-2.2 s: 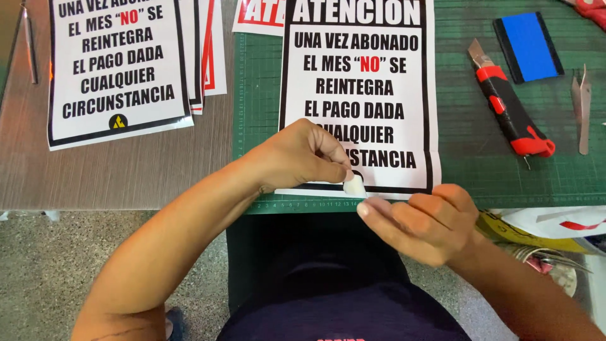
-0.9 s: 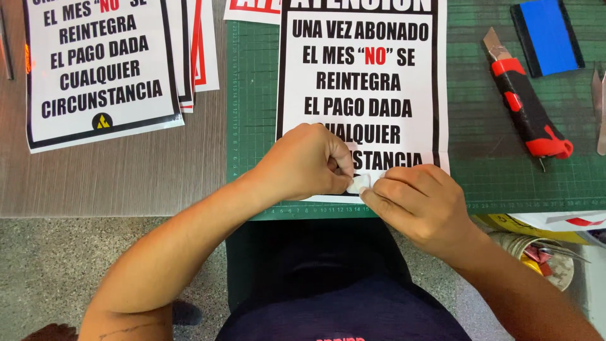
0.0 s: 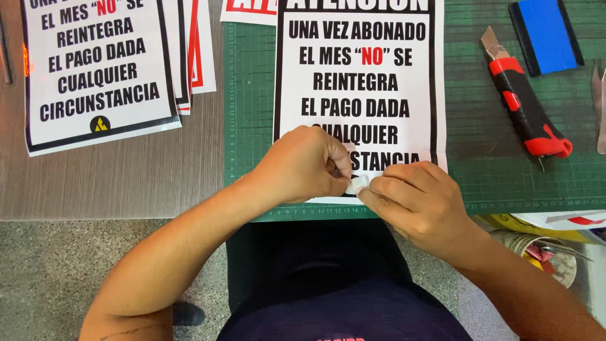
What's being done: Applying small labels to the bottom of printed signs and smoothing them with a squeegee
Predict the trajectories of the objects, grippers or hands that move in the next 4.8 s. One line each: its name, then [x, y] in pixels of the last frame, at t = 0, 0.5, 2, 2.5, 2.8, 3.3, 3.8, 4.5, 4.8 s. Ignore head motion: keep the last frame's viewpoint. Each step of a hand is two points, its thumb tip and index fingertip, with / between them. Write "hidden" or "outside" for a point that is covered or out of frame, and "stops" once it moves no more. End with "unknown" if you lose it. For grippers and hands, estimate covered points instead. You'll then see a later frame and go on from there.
blue squeegee: [546, 35] [546, 35] [546, 35] [546, 35] [546, 35] [546, 35] [546, 35] [546, 21] outside
left hand: [341, 181]/[351, 177] [341, 182]/[351, 176] [340, 183]/[349, 182] [342, 181]/[351, 180] [342, 181]/[351, 178] [342, 183]/[349, 179] [334, 192]/[347, 174] [354, 240]/[366, 223] [354, 232]/[360, 220]
right hand: [367, 188]/[376, 198] [369, 188]/[377, 199] [399, 179]/[381, 187] [406, 172]/[387, 180] [397, 182]/[378, 200] [393, 182]/[378, 199] [455, 156]/[426, 144] [534, 45]/[577, 18] [579, 10]/outside

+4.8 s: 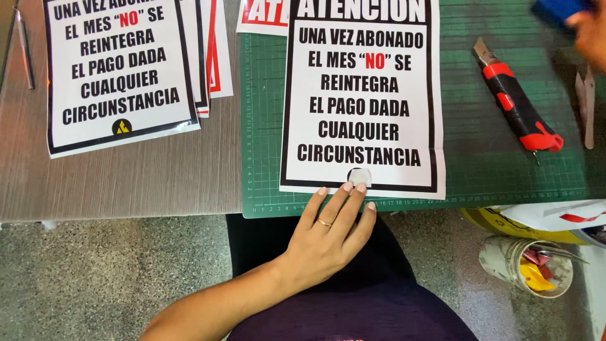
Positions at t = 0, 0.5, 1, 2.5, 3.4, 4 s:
blue squeegee: [561, 11] [387, 158] [385, 150] [382, 152] [567, 23] [575, 39]
left hand: [365, 220]/[371, 208] [368, 220]/[373, 206] [368, 220]/[373, 205] [335, 205]/[340, 188] [346, 205]/[351, 186] [346, 179]/[349, 162]
right hand: [559, 21]/outside [394, 170]/[378, 135] [381, 171]/[382, 122] [376, 155]/[362, 169] [562, 44]/[559, 23] [378, 181]/[369, 164]

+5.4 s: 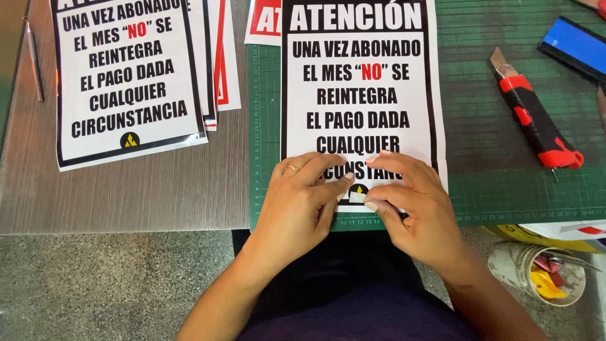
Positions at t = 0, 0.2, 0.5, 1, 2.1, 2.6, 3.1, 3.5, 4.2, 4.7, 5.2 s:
black and white ATENCIÓN sign: [362, 99] [362, 99] [362, 99] [362, 99] [362, 99] [362, 99] [362, 99] [362, 99] [383, 44] [161, 58] [133, 60]
left hand: [333, 192]/[355, 180] [332, 193]/[354, 180] [332, 193]/[355, 180] [333, 192]/[355, 181] [341, 193]/[356, 184] [340, 196]/[351, 186] [341, 195]/[353, 182] [341, 197]/[354, 186] [162, 117]/[157, 91] [77, 84]/[54, 73] [110, 105]/[73, 80]
right hand: [370, 199]/[367, 200] [371, 201]/[367, 206] [369, 205]/[368, 213] [370, 210]/[368, 218] outside unknown

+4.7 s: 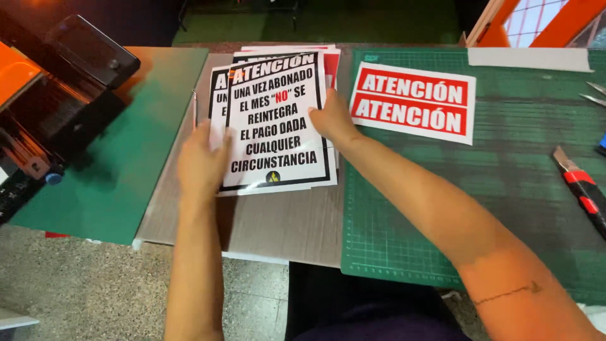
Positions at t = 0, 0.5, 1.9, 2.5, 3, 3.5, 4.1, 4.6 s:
black and white ATENCIÓN sign: [277, 121] [261, 121] [265, 120] [261, 119] [219, 87] [165, 117] [132, 136] [157, 130]
stack of black and white signs: [220, 114] [220, 114] [262, 125] [251, 127] [212, 88] [169, 121] [138, 143] [159, 135]
stack of red and white signs: [331, 76] [331, 76] [331, 76] [331, 76] [331, 76] [331, 76] [280, 84] [411, 152]
red double ATENCIÓN label sheet: [413, 102] [413, 102] [413, 102] [413, 102] [413, 102] [413, 102] [413, 102] [423, 92]
left hand: [230, 136]/[213, 127] [246, 153]/[223, 132] [243, 155]/[224, 136] [222, 129]/[190, 109] [209, 130]/[182, 106] [153, 148]/[138, 122] [136, 159]/[131, 143] [151, 154]/[143, 133]
right hand: [309, 108]/[325, 92] [287, 92]/[321, 81] [305, 44]/[306, 44] [291, 106]/[296, 83] [288, 90]/[299, 77] [323, 49]/[335, 46] [312, 31]/[310, 14] [468, 91]/[469, 79]

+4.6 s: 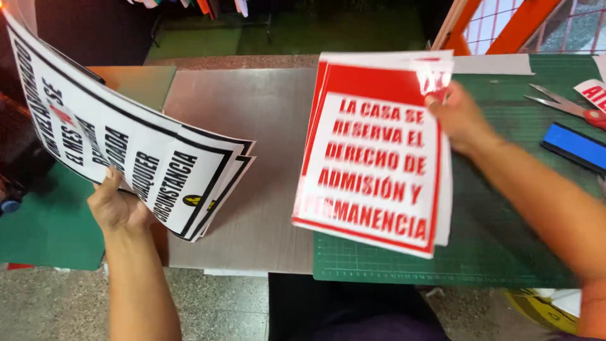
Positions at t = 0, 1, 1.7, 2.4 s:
black and white ATENCIÓN sign: [123, 147] [133, 140] [175, 144] [196, 144]
stack of black and white signs: [128, 152] [138, 145] [177, 149] [199, 149]
stack of red and white signs: [376, 154] [333, 174] [333, 174] [374, 203]
red double ATENCIÓN label sheet: [384, 100] [401, 75] [379, 171] [393, 184]
left hand: [117, 171]/[108, 150] [120, 170]/[110, 150] [155, 162]/[143, 140] [176, 148]/[129, 117]
right hand: [422, 94]/[423, 83] [433, 87]/[459, 45] [413, 189]/[414, 177] [421, 293]/[401, 279]

